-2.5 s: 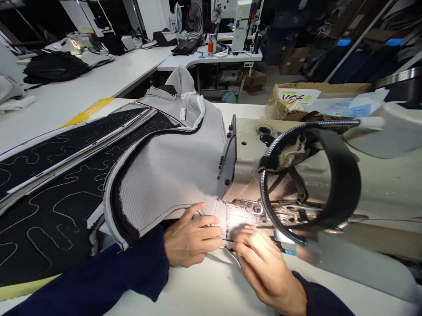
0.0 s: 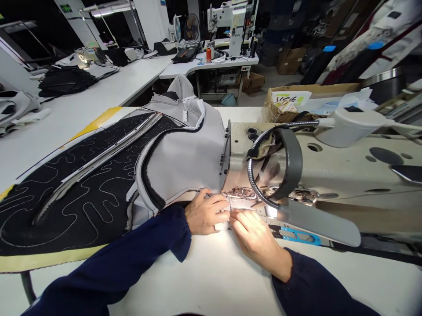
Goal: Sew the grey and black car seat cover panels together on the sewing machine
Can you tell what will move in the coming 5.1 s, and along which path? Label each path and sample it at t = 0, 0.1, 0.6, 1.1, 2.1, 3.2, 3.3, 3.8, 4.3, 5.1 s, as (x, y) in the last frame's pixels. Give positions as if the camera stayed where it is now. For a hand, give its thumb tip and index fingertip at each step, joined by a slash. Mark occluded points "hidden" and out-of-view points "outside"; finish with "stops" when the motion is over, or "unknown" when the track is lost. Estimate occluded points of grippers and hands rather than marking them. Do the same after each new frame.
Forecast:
left hand: (225, 222)/(226, 216) (225, 221)/(227, 217) (220, 230)/(227, 223) (222, 228)/(228, 222) (215, 222)/(228, 218) (215, 218)/(229, 217) (217, 220)/(228, 221) (215, 228)/(228, 228) (215, 226)/(225, 220) (217, 225)/(227, 216)
right hand: (241, 226)/(230, 224) (241, 226)/(230, 223) (239, 238)/(228, 229) (238, 235)/(229, 231) (241, 224)/(230, 214) (238, 219)/(237, 221) (238, 220)/(236, 219) (236, 236)/(228, 220) (235, 241)/(226, 226) (235, 238)/(226, 228)

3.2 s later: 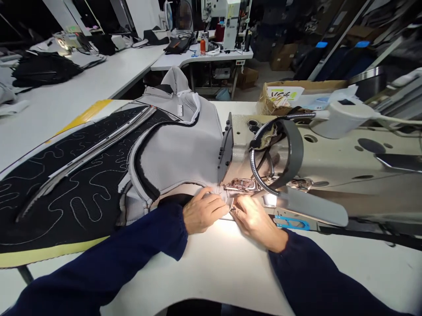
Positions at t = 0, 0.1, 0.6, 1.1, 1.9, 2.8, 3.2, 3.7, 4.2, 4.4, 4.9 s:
grey and black car seat cover: (138, 156) (138, 157) (141, 154) (140, 154) (140, 155) (142, 152) (143, 151) (143, 148) stops
left hand: (214, 211)/(227, 209) (216, 212)/(226, 213) (213, 219)/(226, 219) (213, 218)/(223, 211) (215, 217)/(224, 208) (218, 209)/(227, 199) (220, 210)/(226, 200) (221, 206)/(222, 196) (216, 200)/(223, 193) stops
right hand: (236, 210)/(234, 213) (235, 211)/(233, 210) (234, 226)/(226, 211) (233, 231)/(225, 217) (233, 228)/(224, 220) unknown

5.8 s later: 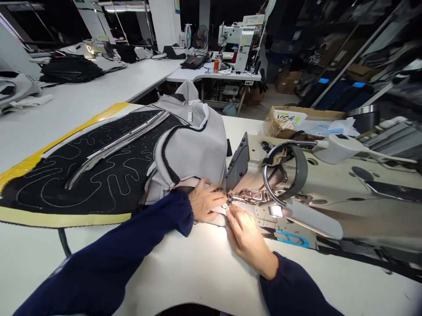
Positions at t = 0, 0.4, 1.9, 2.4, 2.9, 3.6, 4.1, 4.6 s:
grey and black car seat cover: (158, 152) (144, 156) (128, 174) (134, 204) outside outside hidden outside
left hand: (217, 211)/(225, 203) (197, 228)/(206, 220) (110, 199)/(111, 141) (73, 314)/(68, 269) outside unknown
right hand: (230, 228)/(225, 212) (221, 242)/(211, 229) unknown

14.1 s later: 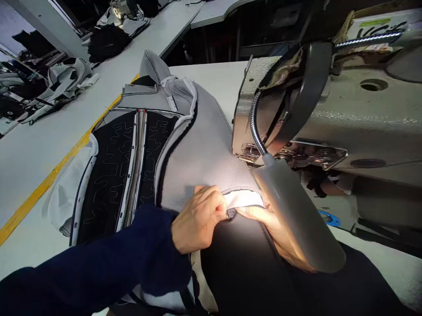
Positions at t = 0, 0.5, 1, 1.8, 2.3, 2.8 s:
grey and black car seat cover: (173, 184) (170, 189) (171, 188) (167, 189) stops
left hand: (223, 207)/(217, 220) (225, 210)/(228, 213) (226, 205)/(224, 217) (228, 207)/(226, 219) stops

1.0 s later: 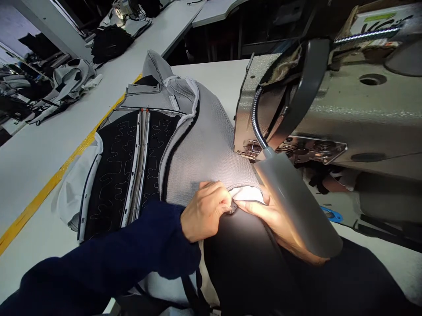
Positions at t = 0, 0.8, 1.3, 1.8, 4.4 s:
grey and black car seat cover: (175, 184) (171, 185) (169, 187) (171, 187) (165, 176)
left hand: (228, 200)/(226, 213) (230, 202)/(228, 214) (231, 202)/(228, 213) (233, 203)/(231, 214) (196, 190)/(203, 195)
right hand: (240, 203)/(256, 212) (309, 224)/(301, 210) (275, 247)/(265, 222) (272, 238)/(260, 244) unknown

